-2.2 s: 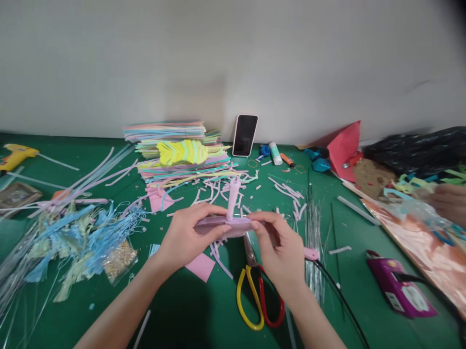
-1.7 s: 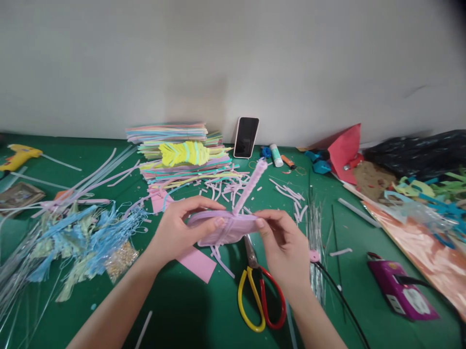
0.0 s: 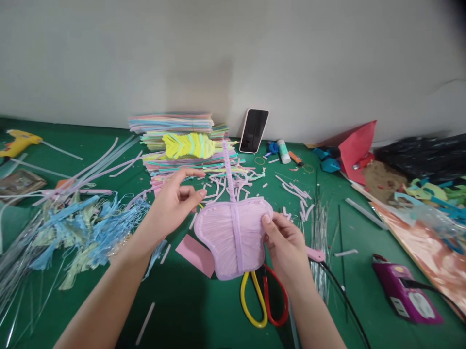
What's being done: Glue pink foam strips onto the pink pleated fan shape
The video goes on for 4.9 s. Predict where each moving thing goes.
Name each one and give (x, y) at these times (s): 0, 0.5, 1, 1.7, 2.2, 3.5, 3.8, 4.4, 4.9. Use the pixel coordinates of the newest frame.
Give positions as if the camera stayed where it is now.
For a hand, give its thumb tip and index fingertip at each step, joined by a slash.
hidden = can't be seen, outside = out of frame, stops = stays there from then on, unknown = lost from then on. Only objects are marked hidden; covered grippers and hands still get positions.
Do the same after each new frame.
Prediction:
pink pleated fan shape: (235, 238) (233, 240) (226, 248) (210, 220) (218, 228) (230, 234) (231, 236) (232, 239) (222, 226)
scissors with yellow and red handles: (260, 280) (260, 280) (260, 280) (257, 268) (281, 258) (267, 238) (263, 239) (265, 242) (283, 249)
left hand: (208, 189)/(206, 180) (226, 213)/(228, 205) (233, 224)/(233, 216) (210, 200)/(206, 195) (218, 205)/(215, 202) (230, 208)/(226, 206) (232, 209)/(227, 207) (232, 211)/(227, 211) (224, 208)/(223, 203)
right hand: (263, 218)/(259, 218) (259, 217)/(256, 211) (246, 219)/(243, 216) (266, 289)/(262, 257) (256, 282)/(278, 247) (269, 245)/(270, 227) (266, 245)/(265, 229) (273, 240)/(266, 232) (272, 249)/(281, 247)

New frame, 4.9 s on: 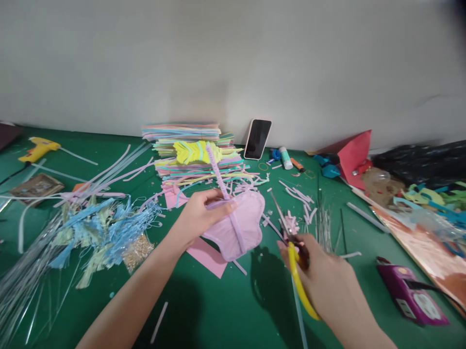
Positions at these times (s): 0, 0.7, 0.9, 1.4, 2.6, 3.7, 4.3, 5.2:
pink pleated fan shape: (235, 225) (240, 231) (240, 234) (246, 240) (247, 240) (246, 223) (238, 223) (228, 187)
scissors with yellow and red handles: (292, 247) (274, 277) (274, 282) stops
left hand: (237, 208)/(235, 204) (247, 219)/(244, 220) (246, 219)/(244, 222) (252, 232)/(246, 225) (254, 229)/(250, 228) (228, 193)/(229, 196) (243, 209)/(243, 208) (211, 181)/(219, 176)
right hand: (281, 248)/(289, 247) (272, 276)/(275, 272) (274, 255)/(272, 250) (257, 225)/(255, 221) (261, 225)/(256, 228) (265, 217)/(261, 217) (251, 213)/(253, 214) (256, 215)/(262, 191)

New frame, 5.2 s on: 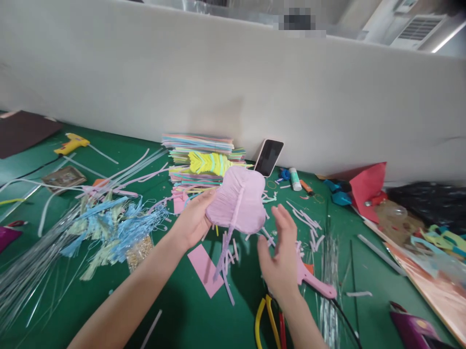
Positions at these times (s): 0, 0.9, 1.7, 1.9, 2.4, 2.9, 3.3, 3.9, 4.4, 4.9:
pink pleated fan shape: (237, 201) (232, 236) (244, 213) (221, 237) (222, 247) (223, 250) (233, 259) (230, 259) (223, 264) (224, 265)
left hand: (222, 193)/(230, 189) (236, 207)/(236, 208) (219, 207)/(220, 197) (195, 216)/(230, 214) (214, 225)/(229, 228) (223, 241)/(224, 231) (238, 256)/(231, 231) (236, 250)/(230, 237) (221, 234)/(216, 230) (207, 227)/(201, 236)
right hand: (261, 233)/(269, 210) (254, 214)/(243, 216) (259, 245)/(248, 230) (229, 312)/(231, 276) (256, 265)/(247, 263) (251, 271)/(248, 261) (241, 276)/(238, 268) (237, 275)/(232, 260) (231, 281)/(227, 271) (252, 317)/(250, 275)

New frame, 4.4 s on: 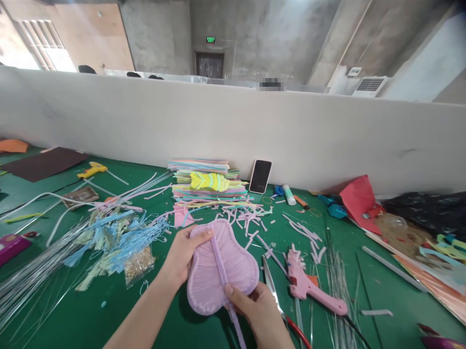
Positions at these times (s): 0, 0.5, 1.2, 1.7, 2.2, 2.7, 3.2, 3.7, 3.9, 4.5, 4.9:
pink pleated fan shape: (219, 267) (219, 262) (216, 256) (213, 286) (218, 256) (218, 270) (207, 277) (202, 268) (204, 265) (213, 257) (178, 256)
left hand: (217, 232)/(213, 232) (204, 225)/(198, 236) (191, 256)/(187, 264) (195, 303)/(199, 306) (213, 279)/(218, 276) (226, 310)/(210, 264) (227, 318)/(221, 271) (229, 296)/(219, 268) (230, 297)/(223, 274) (228, 301)/(220, 281) (194, 292)/(179, 265)
right hand: (227, 284)/(225, 280) (246, 311)/(247, 277) (253, 246)/(241, 231) (240, 240)/(223, 239) (248, 282)/(247, 265) (232, 309)/(234, 294) (237, 306)/(233, 286) (230, 315)/(230, 322) (236, 309)/(234, 320) (231, 312)/(231, 324) (263, 333)/(269, 310)

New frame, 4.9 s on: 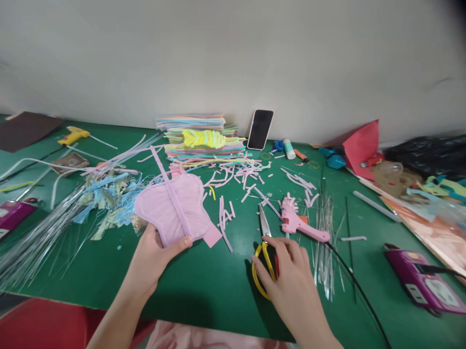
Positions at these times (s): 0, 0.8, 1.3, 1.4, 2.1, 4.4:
pink pleated fan shape: (175, 207) (213, 239) (214, 233) (215, 232) (207, 234) (207, 234)
left hand: (194, 233)/(178, 215) (205, 258)/(196, 228) (212, 247)/(212, 220) (221, 249)/(221, 223) (219, 176)/(217, 160) (199, 257)/(216, 263)
right hand: (256, 257)/(261, 242) (285, 226)/(283, 222) (251, 165)/(253, 162) (243, 158)/(246, 152) (238, 150)/(241, 147) (246, 271)/(237, 271)

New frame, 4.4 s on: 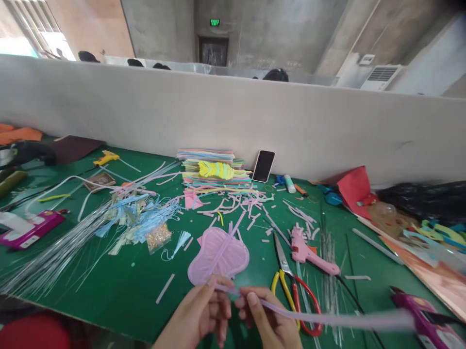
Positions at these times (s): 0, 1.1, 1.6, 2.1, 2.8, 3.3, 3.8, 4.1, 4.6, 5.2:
pink pleated fan shape: (219, 257) (237, 246) (238, 246) (238, 246) (239, 249) (232, 253) (226, 250) (225, 250) (210, 234) (208, 215)
long pink foam strip: (309, 317) hidden (269, 316) (270, 322) (272, 329) (272, 328) (254, 326) (244, 334) (286, 300) (242, 257)
left hand: (214, 276)/(227, 287) (224, 253)/(224, 248) (226, 258)/(226, 249) (228, 262)/(226, 251) (231, 267)/(227, 252) (218, 272)/(219, 254) (206, 269)/(211, 250) (207, 270)/(211, 250) (197, 234)/(192, 222) (193, 193)/(192, 191)

